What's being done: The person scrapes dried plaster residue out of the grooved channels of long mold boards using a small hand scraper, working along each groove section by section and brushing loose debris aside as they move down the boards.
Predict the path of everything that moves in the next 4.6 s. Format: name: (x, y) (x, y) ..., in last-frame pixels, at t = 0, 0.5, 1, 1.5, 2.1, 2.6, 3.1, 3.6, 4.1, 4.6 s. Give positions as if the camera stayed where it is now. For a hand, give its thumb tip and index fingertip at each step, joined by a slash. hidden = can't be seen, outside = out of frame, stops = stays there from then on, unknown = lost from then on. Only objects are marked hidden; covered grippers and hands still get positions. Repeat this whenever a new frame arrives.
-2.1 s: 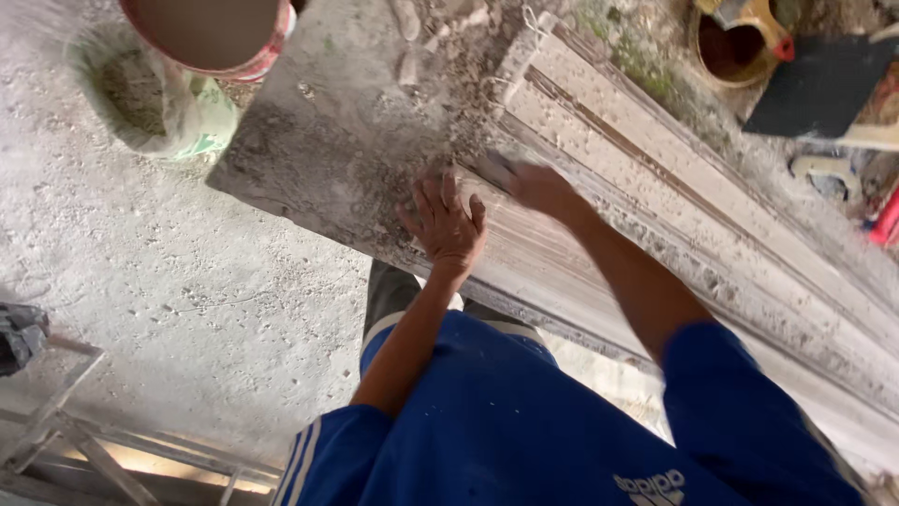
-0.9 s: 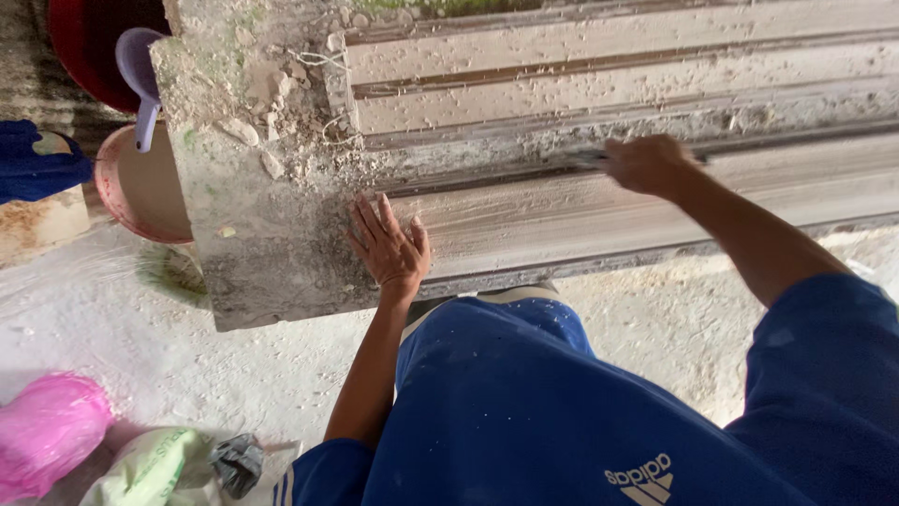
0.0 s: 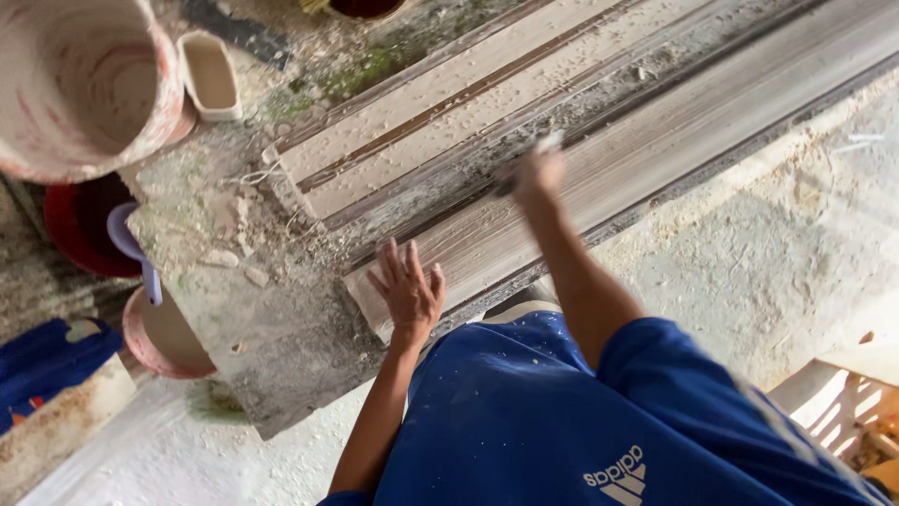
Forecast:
small hand scraper: (531, 162) (610, 122) outside (747, 38) outside outside outside outside outside outside
left hand: (435, 263)/(406, 238) (475, 232)/(446, 207) (638, 148)/(618, 114) (671, 116)/(648, 83) (885, 11)/outside outside outside outside outside outside
right hand: (544, 131)/(536, 135) (622, 84)/(612, 94) outside outside outside outside outside outside outside outside

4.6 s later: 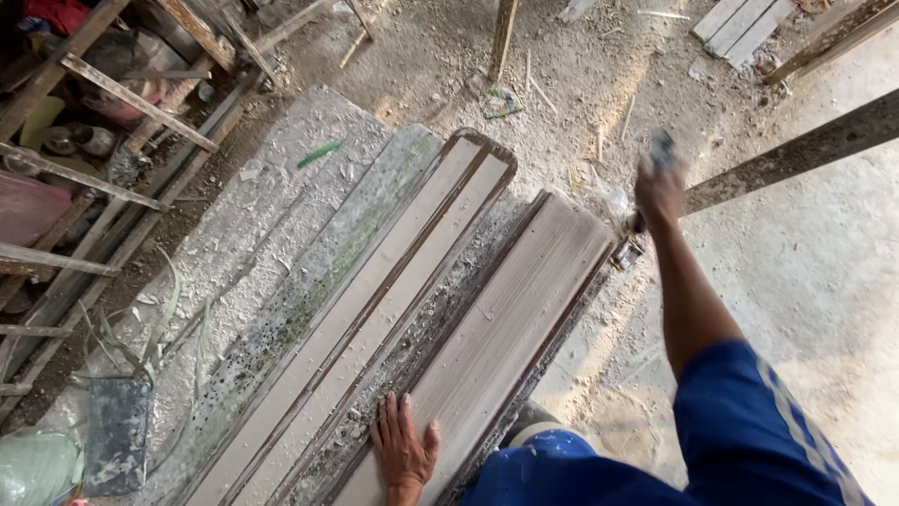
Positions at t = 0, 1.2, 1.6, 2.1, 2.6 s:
small hand scraper: (656, 166) (505, 466) outside outside outside
left hand: (432, 422)/(402, 395) outside outside outside outside
right hand: (641, 161)/(656, 154) (488, 469)/(478, 455) outside outside outside

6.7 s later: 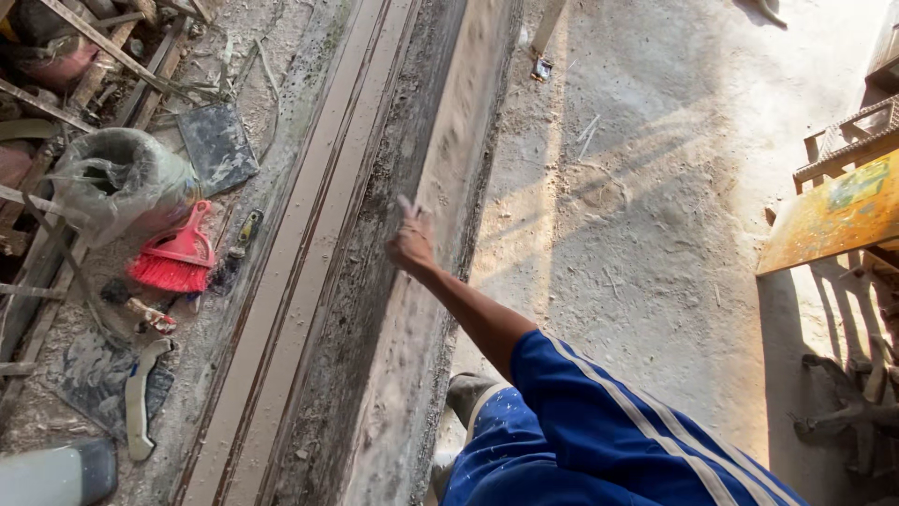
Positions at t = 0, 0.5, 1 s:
long wide plaster mold board: (419, 274) (399, 300) (392, 339)
right hand: (394, 231)/(401, 190) (366, 235)/(369, 209) (360, 239)/(381, 205)

